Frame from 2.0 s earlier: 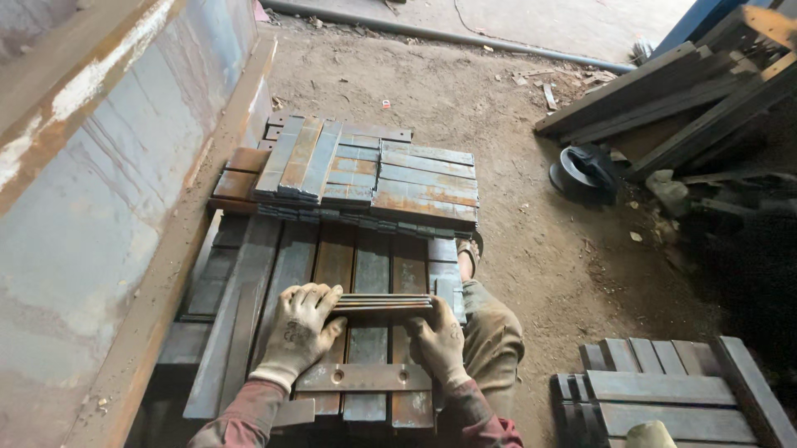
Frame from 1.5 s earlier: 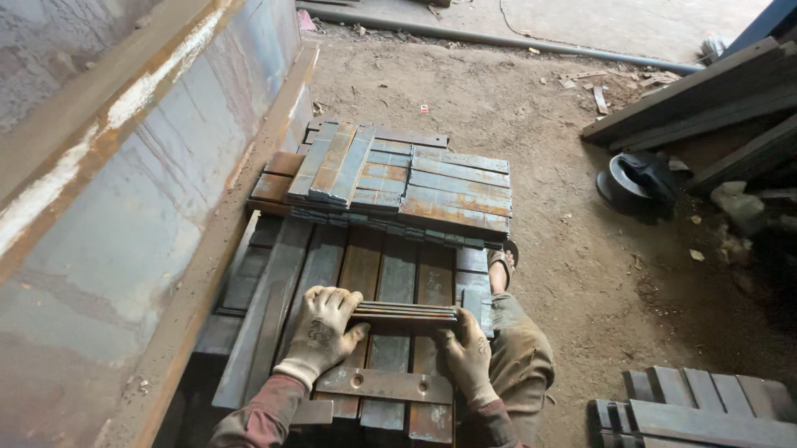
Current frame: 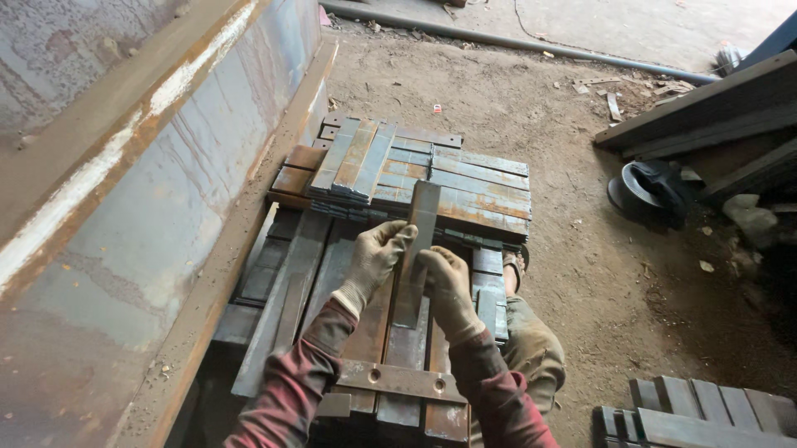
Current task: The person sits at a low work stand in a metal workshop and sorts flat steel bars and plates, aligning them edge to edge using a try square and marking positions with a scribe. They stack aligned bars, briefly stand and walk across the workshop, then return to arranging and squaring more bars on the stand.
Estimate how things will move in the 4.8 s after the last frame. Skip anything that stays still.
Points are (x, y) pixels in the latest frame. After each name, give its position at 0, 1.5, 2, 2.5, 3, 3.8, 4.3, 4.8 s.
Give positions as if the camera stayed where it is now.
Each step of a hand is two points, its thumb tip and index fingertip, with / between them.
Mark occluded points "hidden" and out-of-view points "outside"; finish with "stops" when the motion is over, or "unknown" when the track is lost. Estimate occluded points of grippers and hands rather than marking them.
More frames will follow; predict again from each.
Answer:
bundle of flat steel bars: (417, 251) (400, 168) (398, 167) (394, 164) hidden hidden hidden hidden
left hand: (415, 223)/(419, 221) (406, 272)/(396, 273) (407, 271)/(394, 275) (412, 266)/(398, 271) (414, 266)/(400, 268) outside outside outside
right hand: (425, 253)/(418, 260) (388, 169)/(395, 171) (396, 164)/(398, 165) (382, 291)/(385, 283) (404, 322)/(404, 322) outside/(234, 434) outside outside

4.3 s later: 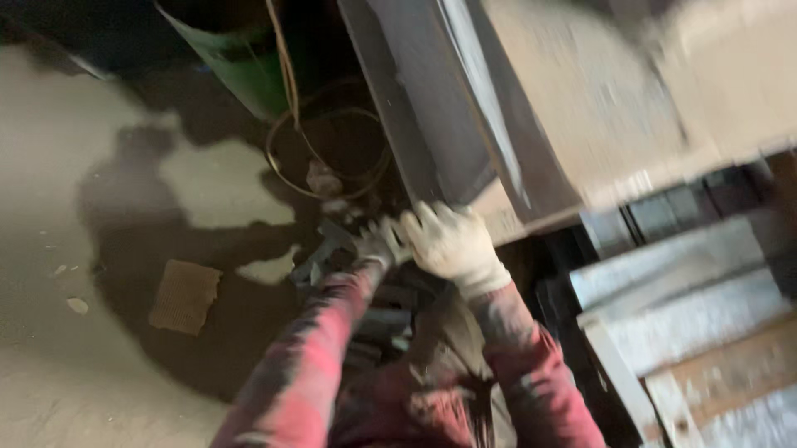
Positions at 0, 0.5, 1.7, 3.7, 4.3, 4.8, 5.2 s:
flat steel bar with rust stripe: hidden hidden hidden hidden (401, 329) outside outside
left hand: (431, 243)/(393, 210) (408, 250)/(399, 219) (402, 252)/(403, 249) (351, 363)/(354, 333) (427, 371)/(437, 355) outside (654, 421)/(720, 410)
right hand: (405, 235)/(415, 230) (417, 213)/(430, 220) (443, 205)/(460, 206) unknown

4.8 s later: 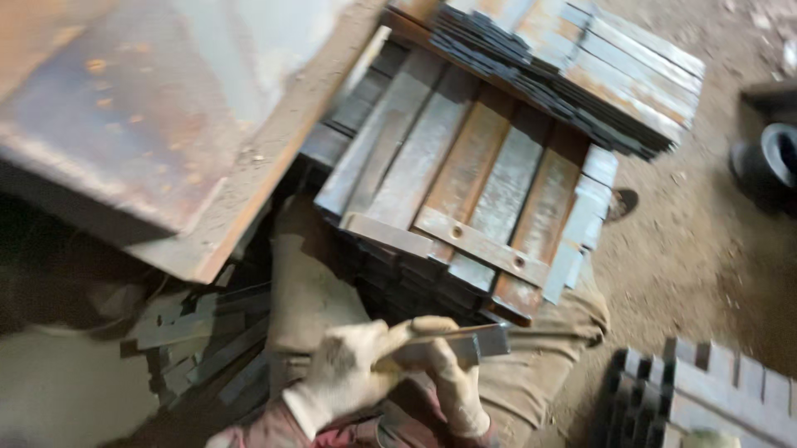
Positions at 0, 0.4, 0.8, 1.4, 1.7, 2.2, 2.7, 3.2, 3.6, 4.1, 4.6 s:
flat steel bar with rust stripe: (446, 347) (498, 231) (484, 206) (484, 206) (484, 206) (484, 206) (484, 206) (484, 206) (484, 206) (484, 206) (470, 212)
blue-grey flat steel bar: hidden hidden hidden hidden hidden hidden hidden (181, 366) (406, 247) (511, 179) (512, 178)
left hand: (399, 364)/(418, 326) (472, 237)/(497, 196) (344, 318)/(333, 291) (227, 312)/(209, 268) (235, 294)/(237, 270) (233, 293)/(236, 272) (217, 312)/(217, 291) (256, 353)/(248, 349) (370, 260)/(386, 234) (476, 145)/(466, 120) (412, 198)/(417, 165)
right hand: (439, 344)/(425, 321) (438, 304)/(424, 298) (435, 306)/(424, 303) (444, 294)/(435, 294) (444, 301)/(436, 300) (439, 297)/(430, 297) (438, 298)/(429, 298) (405, 318)/(394, 320) (397, 307)/(386, 307) (415, 319)/(407, 315) (517, 249)/(534, 228)

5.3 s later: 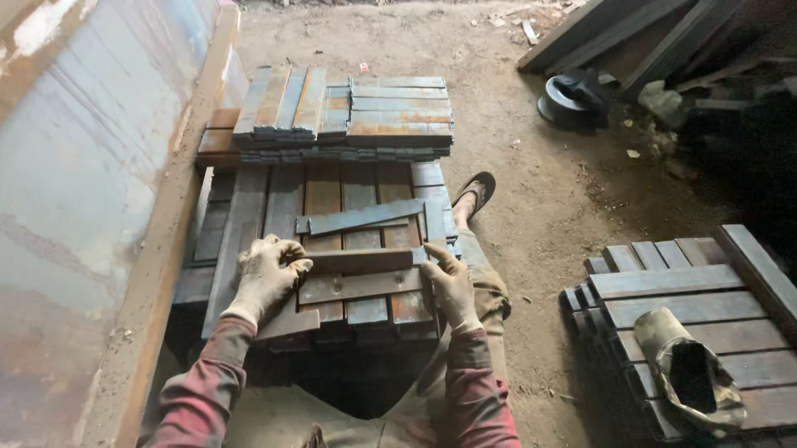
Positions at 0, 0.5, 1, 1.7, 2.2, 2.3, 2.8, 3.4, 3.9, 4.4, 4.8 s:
flat steel bar with rust stripe: (356, 261) (326, 268) (333, 274) (331, 275) (307, 260) (301, 251) (292, 254) (343, 252) (352, 257) (375, 261) (357, 217)
plain grey flat steel bar: hidden (365, 258) (369, 256) (373, 259) (324, 262) (314, 255) (311, 256) (550, 292) (548, 278) (544, 280) (556, 283)
left hand: (317, 266)/(307, 247) (284, 262)/(280, 254) (290, 285)/(285, 276) (284, 284)/(284, 273) (256, 232)/(221, 200) (235, 229)/(219, 200) (266, 248)/(277, 246) (278, 236)/(267, 225) (406, 296)/(372, 238) (399, 277)/(389, 245) (362, 209)/(356, 208)
right hand: (420, 257)/(421, 237) (420, 258)/(419, 241) (426, 251)/(425, 245) (430, 247)/(431, 244) (363, 258)/(357, 245) (365, 260)/(358, 249) (368, 248)/(373, 234) (571, 280)/(568, 302) (569, 272)/(569, 295) (566, 276)/(568, 296) (574, 278)/(577, 296)

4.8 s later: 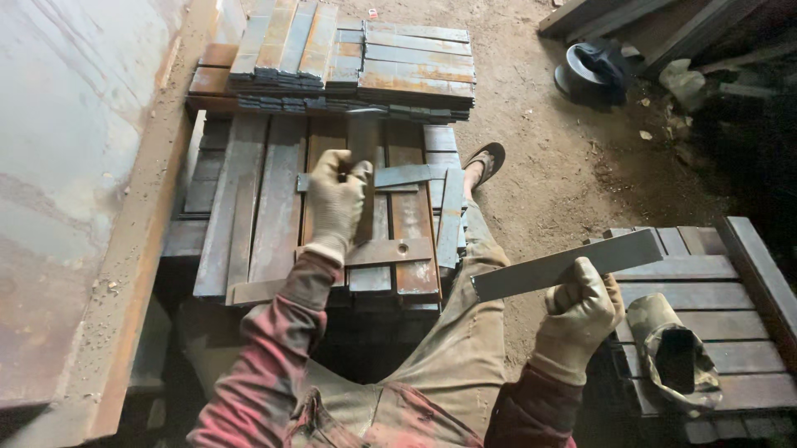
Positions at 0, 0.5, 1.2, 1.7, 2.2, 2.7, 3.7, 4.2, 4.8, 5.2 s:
flat steel bar with rust stripe: (362, 180) (353, 225) (364, 225) (366, 239) (361, 229) (361, 230) (361, 237) (361, 237) (369, 242) (367, 241)
plain grey flat steel bar: (567, 265) (544, 260) (546, 261) (540, 259) (547, 262) (529, 256) (363, 223) (367, 226) stops
left hand: (368, 172)/(362, 170) (302, 239)/(292, 247) (376, 243)/(364, 233) (397, 256)/(387, 221) (379, 218)/(376, 216) (408, 250)/(378, 217) (315, 230)/(306, 212) (309, 241)/(306, 228) (309, 250)/(308, 240) (308, 257)/(304, 238)
right hand: (586, 262)/(587, 281) (558, 255)/(558, 277) (558, 256)/(557, 275) (552, 255)/(552, 273) (559, 257)/(560, 275) (545, 250)/(545, 271) (417, 219)/(406, 230) (436, 237)/(431, 228) (442, 245)/(438, 233) (443, 247)/(441, 232)

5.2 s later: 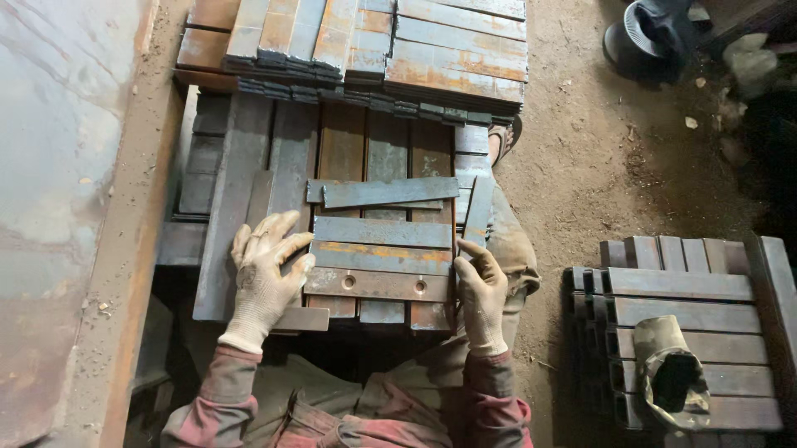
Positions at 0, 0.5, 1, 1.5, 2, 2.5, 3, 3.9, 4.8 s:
blue-grey flat steel bar: (390, 193) (390, 193) (390, 193) (390, 193) (390, 193) (410, 173) (388, 211) stops
dark blue-grey flat steel bar: (376, 203) (376, 203) (376, 203) (376, 203) (376, 203) (376, 203) (376, 203) (376, 203) (390, 192)
left hand: (314, 262)/(311, 240) (315, 275)/(311, 245) (333, 302)/(309, 214) (333, 299)/(307, 245) (332, 275)/(306, 235) (382, 187)/(379, 155) (371, 216)/(371, 200) (315, 237)/(314, 214) (387, 204)/(389, 173)
right hand: (459, 262)/(458, 243) (458, 263)/(455, 245) (456, 261)/(454, 237) (458, 261)/(455, 248) (458, 261)/(454, 249) (454, 260)/(451, 245) (453, 257)/(449, 245) (458, 231)/(455, 218) (443, 234)/(444, 203)

